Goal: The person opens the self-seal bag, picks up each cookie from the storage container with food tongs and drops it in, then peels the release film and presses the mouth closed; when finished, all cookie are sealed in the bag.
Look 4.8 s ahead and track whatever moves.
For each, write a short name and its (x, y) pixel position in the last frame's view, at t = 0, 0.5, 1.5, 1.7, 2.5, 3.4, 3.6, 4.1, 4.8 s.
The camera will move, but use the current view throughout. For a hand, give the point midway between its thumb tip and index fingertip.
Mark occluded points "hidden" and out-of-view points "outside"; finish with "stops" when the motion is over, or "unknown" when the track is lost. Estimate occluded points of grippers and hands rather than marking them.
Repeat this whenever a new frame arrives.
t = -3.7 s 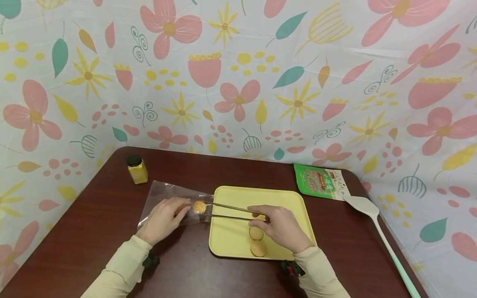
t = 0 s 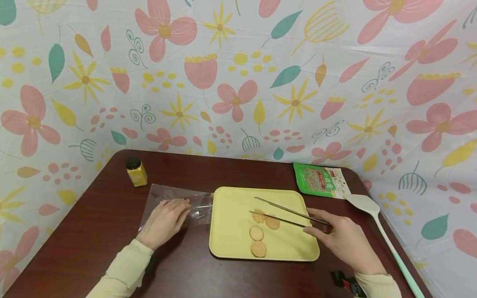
metal food tongs: (291, 217) (299, 225) (295, 225) (295, 225) (294, 226) (291, 223) (289, 222) (283, 217) (264, 213)
flower-shaped cookie: (259, 216) (259, 216) (259, 216) (259, 216) (259, 215) (257, 211) (255, 210) (250, 205) (231, 202)
right hand: (311, 220) (319, 226) (315, 226) (315, 226) (313, 234) (312, 229) (311, 228) (306, 226) (288, 222)

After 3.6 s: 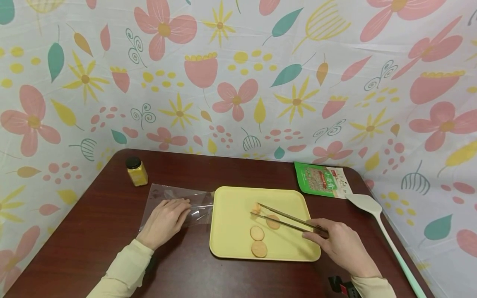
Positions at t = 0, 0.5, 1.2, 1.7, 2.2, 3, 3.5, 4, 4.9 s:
metal food tongs: (290, 222) (284, 217) (265, 213) (252, 214) (243, 213) (229, 211) (225, 210) (216, 210) (209, 211)
flower-shaped cookie: (256, 209) (250, 205) (231, 202) (219, 205) (210, 205) (196, 204) (192, 204) hidden hidden
right hand: (312, 229) (307, 226) (288, 222) (275, 222) (265, 220) (250, 215) (245, 215) (240, 214) (231, 214)

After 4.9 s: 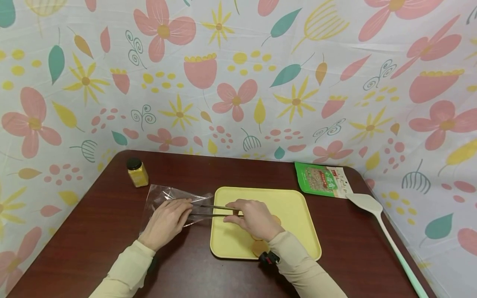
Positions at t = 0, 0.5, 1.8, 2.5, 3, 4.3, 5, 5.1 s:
metal food tongs: (209, 211) (207, 211) (213, 214) (236, 212) (263, 210) (319, 229) (317, 232) (315, 232)
right hand: (232, 214) (229, 214) (235, 216) (257, 217) (285, 217) (338, 234) (336, 238) (334, 238)

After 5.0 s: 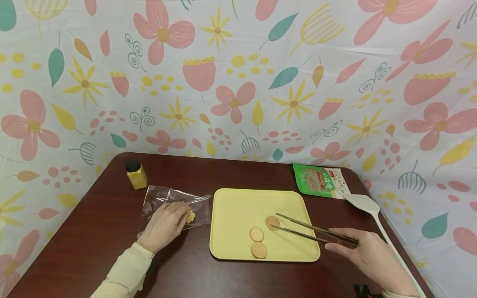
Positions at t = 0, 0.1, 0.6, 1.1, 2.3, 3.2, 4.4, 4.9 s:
metal food tongs: (315, 233) (314, 232) (310, 234) (310, 235) (312, 235) (311, 230) (294, 213) (269, 213)
round cookie: (273, 223) (273, 223) (273, 223) (273, 223) (273, 224) (274, 218) (256, 202) (233, 205)
right hand: (334, 238) (333, 238) (330, 239) (330, 241) (331, 241) (332, 235) (315, 220) (290, 218)

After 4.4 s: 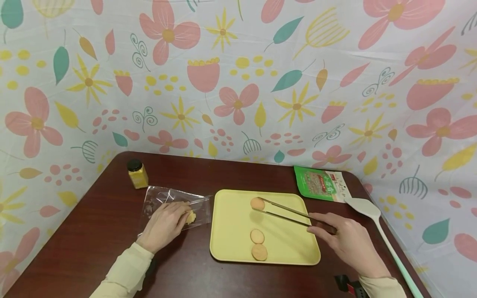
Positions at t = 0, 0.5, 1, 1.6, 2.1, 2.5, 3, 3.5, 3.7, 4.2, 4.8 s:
metal food tongs: (295, 216) (271, 215) (250, 214) (234, 213) (225, 213) (220, 213) (213, 213) (210, 214) (210, 214) (211, 215) (218, 216)
round cookie: (257, 204) (234, 207) (215, 209) (201, 211) (193, 211) hidden hidden hidden hidden hidden hidden
right hand: (316, 223) (291, 220) (270, 218) (254, 216) (245, 216) (240, 215) (233, 216) (230, 216) (229, 216) (231, 216) (239, 219)

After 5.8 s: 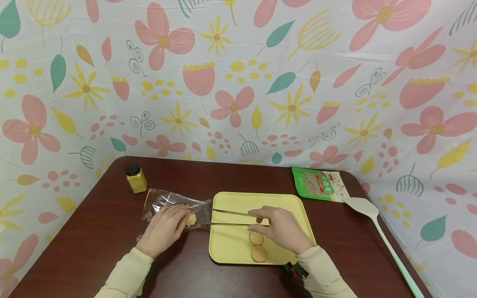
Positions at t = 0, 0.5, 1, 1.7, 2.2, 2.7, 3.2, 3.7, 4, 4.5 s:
metal food tongs: (235, 219) (246, 217) (265, 215) (294, 229) (299, 234) (300, 238) (299, 242) stops
right hand: (255, 222) (266, 222) (287, 223) (314, 235) (319, 240) (319, 243) (318, 246) stops

